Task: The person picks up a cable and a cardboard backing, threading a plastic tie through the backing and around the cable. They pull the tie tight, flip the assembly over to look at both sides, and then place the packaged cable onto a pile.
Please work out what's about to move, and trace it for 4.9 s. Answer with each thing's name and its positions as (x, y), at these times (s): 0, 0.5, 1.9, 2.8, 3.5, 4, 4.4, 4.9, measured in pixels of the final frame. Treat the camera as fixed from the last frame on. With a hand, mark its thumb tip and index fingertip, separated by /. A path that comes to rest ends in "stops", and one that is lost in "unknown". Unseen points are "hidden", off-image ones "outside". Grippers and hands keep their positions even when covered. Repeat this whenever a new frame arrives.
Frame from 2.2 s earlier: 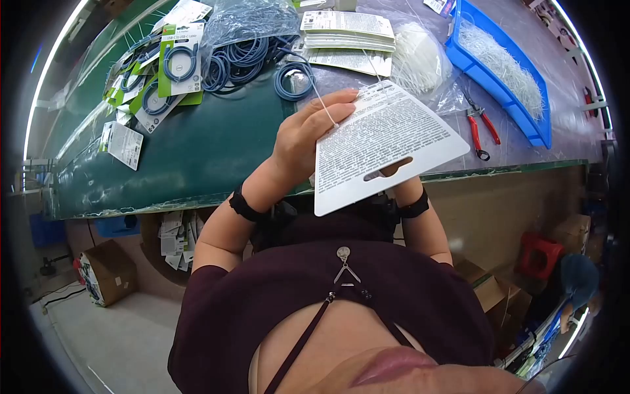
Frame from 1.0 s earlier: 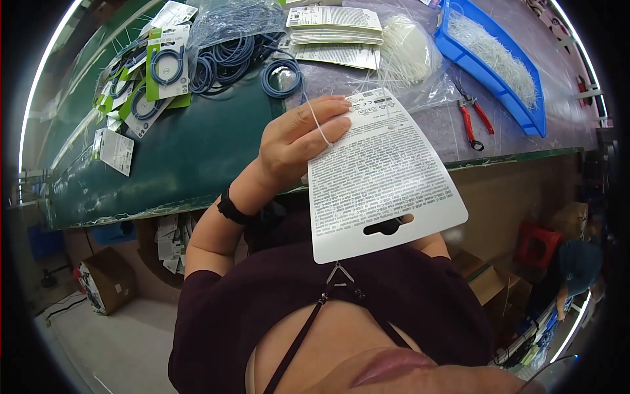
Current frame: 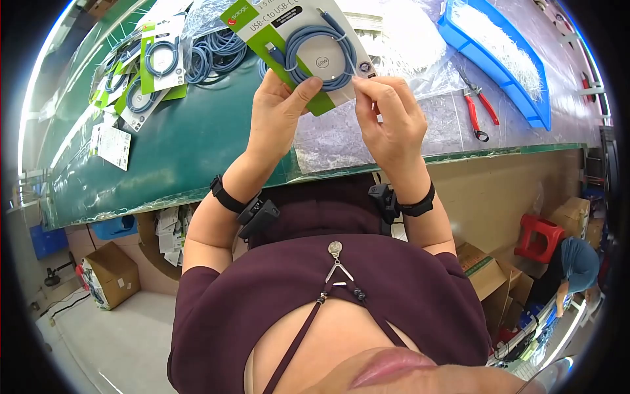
green and white card with blue cable attached: (305, 47) (308, 44) (291, 53) (290, 50) (299, 55) (313, 69) (301, 58) (296, 57)
white plastic zip tie: (352, 71) (339, 85) (335, 93) (326, 92) (326, 93) (331, 94) (326, 90) (319, 89)
left hand: (318, 78)/(308, 62) (321, 85)/(308, 72) (313, 104)/(296, 90) (314, 102)/(293, 86) (318, 107)/(294, 94) (319, 110)/(298, 92) (316, 107)/(297, 91) (313, 105)/(293, 89)
right hand: (361, 89)/(362, 80) (357, 100)/(352, 93) (355, 112)/(347, 97) (347, 112)/(335, 98) (347, 113)/(337, 99) (346, 108)/(337, 95) (346, 105)/(337, 92) (342, 101)/(331, 89)

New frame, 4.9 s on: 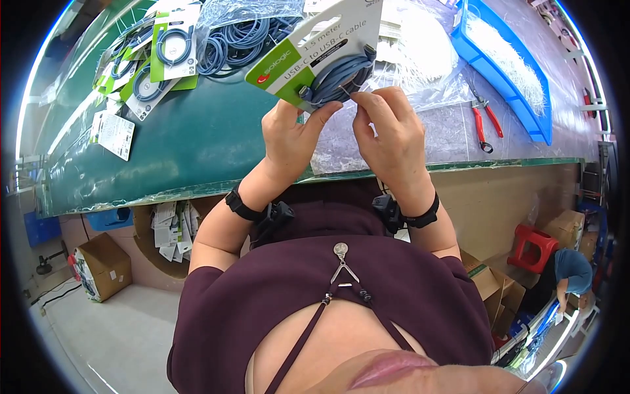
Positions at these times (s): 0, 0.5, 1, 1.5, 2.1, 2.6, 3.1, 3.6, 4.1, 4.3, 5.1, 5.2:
green and white card with blue cable attached: (323, 57) (305, 53) (303, 53) (303, 51) (300, 49) (302, 50) (313, 55) (330, 71) (330, 70) (326, 71) (323, 80) (323, 78)
white plastic zip tie: (345, 92) (353, 87) (365, 92) (358, 89) (341, 89) (338, 90) (335, 94) (351, 118) (351, 116) (346, 114) (340, 125) (340, 121)
left hand: (336, 107)/(318, 89) (321, 91)/(308, 69) (313, 88)/(309, 65) (314, 89)/(312, 70) (317, 91)/(309, 74) (319, 98)/(311, 81) (324, 101)/(316, 84) (323, 103)/(328, 88) (327, 105)/(330, 87) (321, 105)/(326, 90) (311, 114)/(319, 102) (308, 116)/(316, 102)
right hand: (366, 106)/(358, 94) (369, 104)/(362, 91) (365, 103)/(365, 104) (361, 102)/(361, 100) (358, 105)/(353, 94) (355, 107)/(351, 97) (350, 99)/(354, 92) (353, 107)/(351, 74) (350, 107)/(356, 78) (348, 110)/(350, 80) (336, 115)/(333, 100) (336, 111)/(332, 93)

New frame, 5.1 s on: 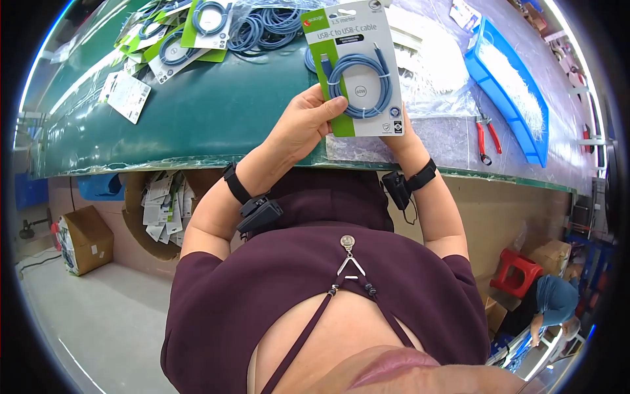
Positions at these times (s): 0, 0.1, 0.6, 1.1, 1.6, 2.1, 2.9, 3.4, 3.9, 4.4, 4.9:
green and white card with blue cable attached: (354, 71) (354, 69) (231, 5) outside (309, 35) (318, 45) (328, 61) (272, 15) (162, 7) (170, 1) (170, 1)
coiled blue cable: (310, 59) (310, 59) (310, 59) (310, 59) (310, 59) (310, 59) (310, 59) (310, 59) (310, 59) (310, 59) (345, 57)
white plastic zip tie: (363, 113) (363, 110) (346, 98) (326, 83) (300, 66) (312, 80) (320, 100) (270, 48) hidden hidden hidden
left hand: (342, 96)/(349, 88) (340, 97)/(347, 88) (213, 20)/(212, 16) (143, 11)/(132, 11) (287, 48)/(287, 15) (301, 57)/(301, 26) (305, 76)/(305, 48) (248, 29)/(246, 21) (150, 13)/(146, 17) (309, 59)/(308, 56) (325, 55)/(309, 51)
right hand: (358, 106)/(358, 91) (358, 103)/(356, 86) (375, 84)/(371, 80) (373, 81)/(371, 72) (325, 11)/outside (340, 30)/(331, 17) (347, 43)/(342, 31) (406, 9)/outside (385, 63)/(385, 56) (397, 38)/(398, 31) (390, 50)/(389, 44)

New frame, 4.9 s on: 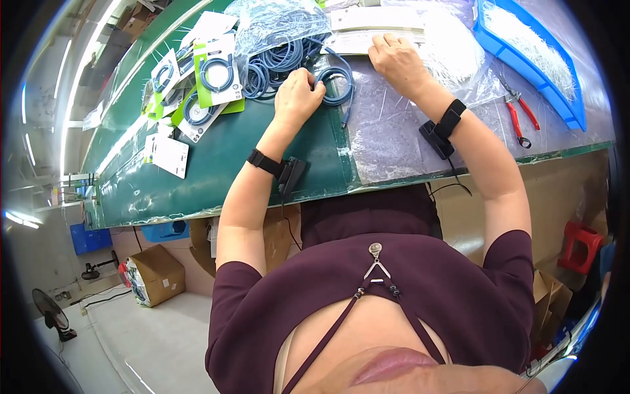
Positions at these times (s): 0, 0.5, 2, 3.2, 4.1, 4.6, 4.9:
coiled blue cable: (334, 86) (332, 87) (339, 92) (359, 82) (369, 106) (356, 106) (357, 94)
green and white cardboard backing: (374, 19) (367, 21) (392, 117) (350, 91) (369, 117) (354, 108) (355, 101)
left hand: (323, 82)/(308, 83) (315, 85)/(315, 70) (338, 69)/(341, 57) (350, 95)/(354, 80) (360, 111)/(352, 90) (350, 109)/(347, 92) (344, 102)/(342, 87)
right hand: (383, 57)/(381, 51) (398, 36)/(391, 31) (393, 88)/(389, 91) (376, 113)/(376, 94) (379, 130)/(344, 97) (363, 125)/(341, 95) (395, 115)/(402, 95)

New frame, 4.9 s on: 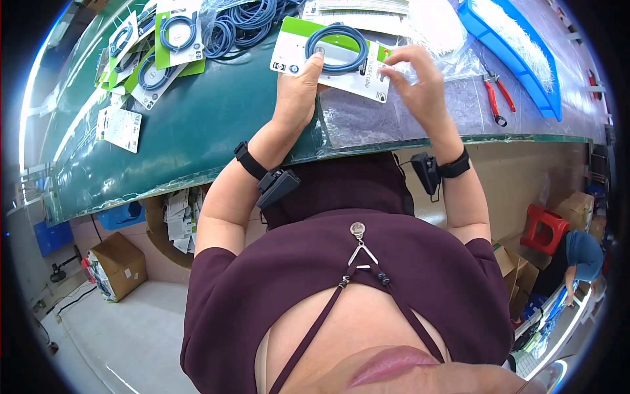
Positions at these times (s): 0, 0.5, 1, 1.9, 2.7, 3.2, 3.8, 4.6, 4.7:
coiled blue cable: (337, 49) (341, 50) (345, 53) (344, 46) (312, 35) (293, 30) (294, 11) (303, 16) (298, 13)
green and white cardboard backing: (333, 58) (335, 54) (338, 60) (345, 55) (322, 46) (309, 41) (315, 15) (323, 18) (321, 16)
white plastic zip tie: hidden hidden hidden hidden (390, 59) (371, 48) (325, 47) (325, 57) (325, 55)
left hand: (322, 56)/(320, 41) (325, 57)/(321, 42) (331, 60)/(325, 45) (340, 64)/(336, 49) unknown
right hand: (379, 72)/(389, 53) (358, 77)/(373, 65) (365, 92)/(371, 72) (372, 76)/(357, 60) (403, 56)/(398, 50) (385, 54)/(385, 50) (339, 56)/(343, 48) (329, 52)/(329, 40) (329, 49)/(328, 40)

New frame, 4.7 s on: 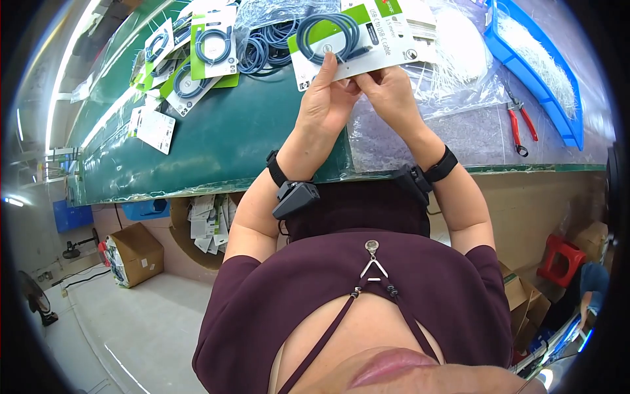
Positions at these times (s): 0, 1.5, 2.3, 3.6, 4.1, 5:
coiled blue cable: (328, 38) (332, 44) (390, 64) (444, 116) (484, 152) (441, 150)
green and white cardboard backing: (349, 42) (346, 51) (376, 51) (413, 101) (428, 121) (407, 101)
white plastic zip tie: (352, 82) (413, 85) hidden hidden hidden hidden
left hand: (330, 55)/(339, 49) (336, 63)/(327, 51) (371, 73)/(368, 56) (391, 110)/(399, 86) (402, 122)/(412, 111) (384, 108)/(374, 80)
right hand: (356, 75)/(356, 66) (407, 87)/(412, 71) (372, 102)/(373, 97) (387, 113)/(384, 105) (381, 132)/(383, 101) (365, 117)/(348, 88)

